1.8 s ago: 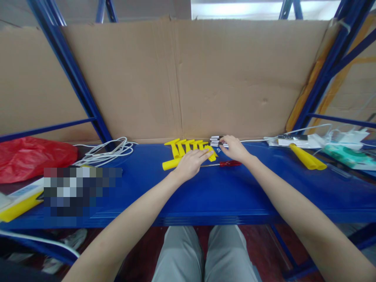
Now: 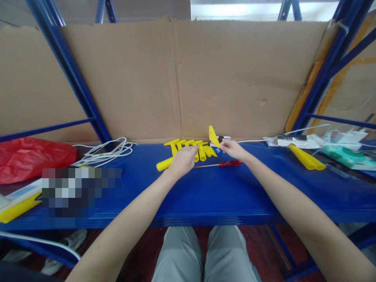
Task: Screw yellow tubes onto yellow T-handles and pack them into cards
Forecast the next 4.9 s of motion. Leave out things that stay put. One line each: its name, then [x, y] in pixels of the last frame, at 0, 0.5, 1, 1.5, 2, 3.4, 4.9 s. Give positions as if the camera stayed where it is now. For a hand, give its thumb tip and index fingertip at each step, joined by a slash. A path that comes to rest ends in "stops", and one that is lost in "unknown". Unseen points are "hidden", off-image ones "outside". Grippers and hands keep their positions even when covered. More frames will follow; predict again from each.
yellow T-handle: [174, 161] [174, 160] [173, 160] [173, 160] [174, 161] [206, 145] [167, 148]
small yellow clamp plate: [214, 137] [215, 149] [215, 150] [213, 151] [216, 152] stops
left hand: [194, 153]/[198, 148] [194, 152]/[199, 148] [195, 152]/[200, 148] [195, 153]/[200, 148] [196, 154]/[202, 149] [198, 157]/[199, 145] [173, 151]/[172, 150]
right hand: [219, 146]/[220, 149] [219, 153]/[222, 153] [217, 154]/[221, 153] [215, 155]/[219, 154] [218, 156]/[220, 159] [225, 134]/[229, 139] [220, 137]/[224, 143]

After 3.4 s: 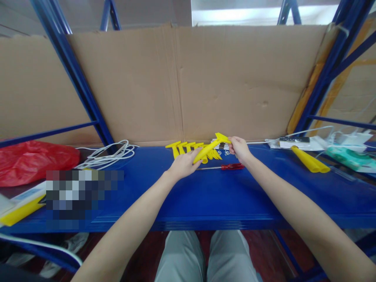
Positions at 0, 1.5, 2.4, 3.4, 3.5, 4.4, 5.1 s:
yellow T-handle: [208, 148] [169, 150] [172, 150] [168, 149] stops
yellow T-handle: [304, 159] [304, 159] [304, 159] [295, 149] [294, 148] [270, 132] [207, 152]
black and white card sleeve: [290, 143] [290, 143] [290, 143] [292, 143] [292, 143] [272, 123] [199, 141]
left hand: [200, 160]/[201, 147] [174, 153]/[173, 152] [176, 154]/[176, 151] [177, 149]/[175, 147] [178, 149]/[177, 146] [183, 149]/[183, 142] [188, 153]/[188, 138]
right hand: [226, 136]/[231, 142] [221, 139]/[225, 145] [222, 142]/[224, 146] [282, 154]/[291, 149] [280, 152]/[288, 149] [265, 139]/[270, 132] [212, 159]/[206, 147]

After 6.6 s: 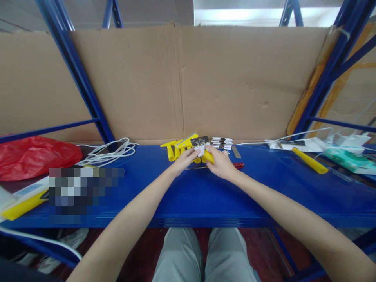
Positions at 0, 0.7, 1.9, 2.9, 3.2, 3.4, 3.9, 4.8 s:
yellow T-handle: [206, 154] [203, 153] [173, 144] [185, 165] [184, 167] [184, 165] [184, 161] [184, 162]
black and white card sleeve: [200, 145] [196, 145] [198, 148] [227, 136] [230, 133] [240, 128] [230, 126] [222, 136]
left hand: [202, 150]/[203, 149] [189, 149]/[190, 147] [183, 139]/[179, 142] [194, 162]/[193, 143] [193, 160]/[192, 144] [191, 157]/[189, 144] [189, 152]/[189, 148] [190, 153]/[190, 150]
right hand: [209, 160]/[204, 146] [209, 150]/[208, 140] [211, 148]/[211, 149] [238, 138]/[239, 136] [240, 134]/[243, 136] [246, 132]/[249, 134] [239, 127]/[239, 128] [230, 136]/[228, 135]

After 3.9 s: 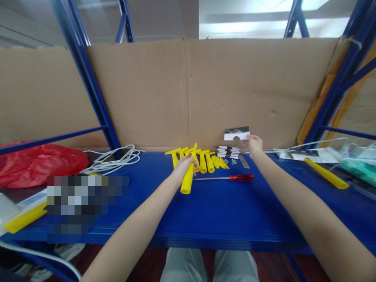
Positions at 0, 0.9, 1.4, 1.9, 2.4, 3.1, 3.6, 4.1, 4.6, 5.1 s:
black and white card sleeve: [237, 134] [228, 144] stops
red-handled screwdriver: [229, 178] [229, 178] [229, 178] [229, 178] [230, 172] [232, 162] stops
left hand: [195, 161]/[195, 156] [196, 162]/[196, 159] [194, 161]/[194, 159] [193, 161]/[193, 160] [195, 165]/[194, 163] stops
right hand: [246, 135]/[246, 136] [236, 144]/[235, 143] [233, 159]/[232, 161] [230, 181]/[230, 178] [233, 176]/[234, 173] [238, 168]/[240, 165] [237, 167]/[239, 166] [236, 166]/[237, 164] [237, 165]/[238, 164] [236, 162]/[237, 162]

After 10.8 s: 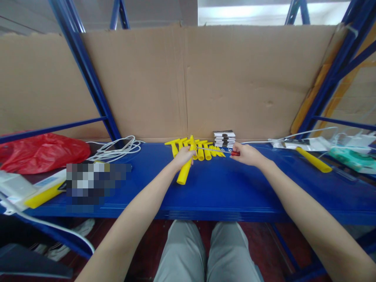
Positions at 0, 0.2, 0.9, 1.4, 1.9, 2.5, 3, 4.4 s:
red-handled screwdriver: [226, 152] [226, 152] [226, 153] [227, 153] [226, 153] [227, 153] [225, 155] [228, 164]
right hand: [232, 155]/[233, 152] [230, 155]/[233, 157] [231, 156]/[234, 155] [231, 158]/[234, 156] [232, 157]/[235, 156] [232, 157]/[234, 157] [230, 158]/[233, 158] [231, 165]/[231, 164]

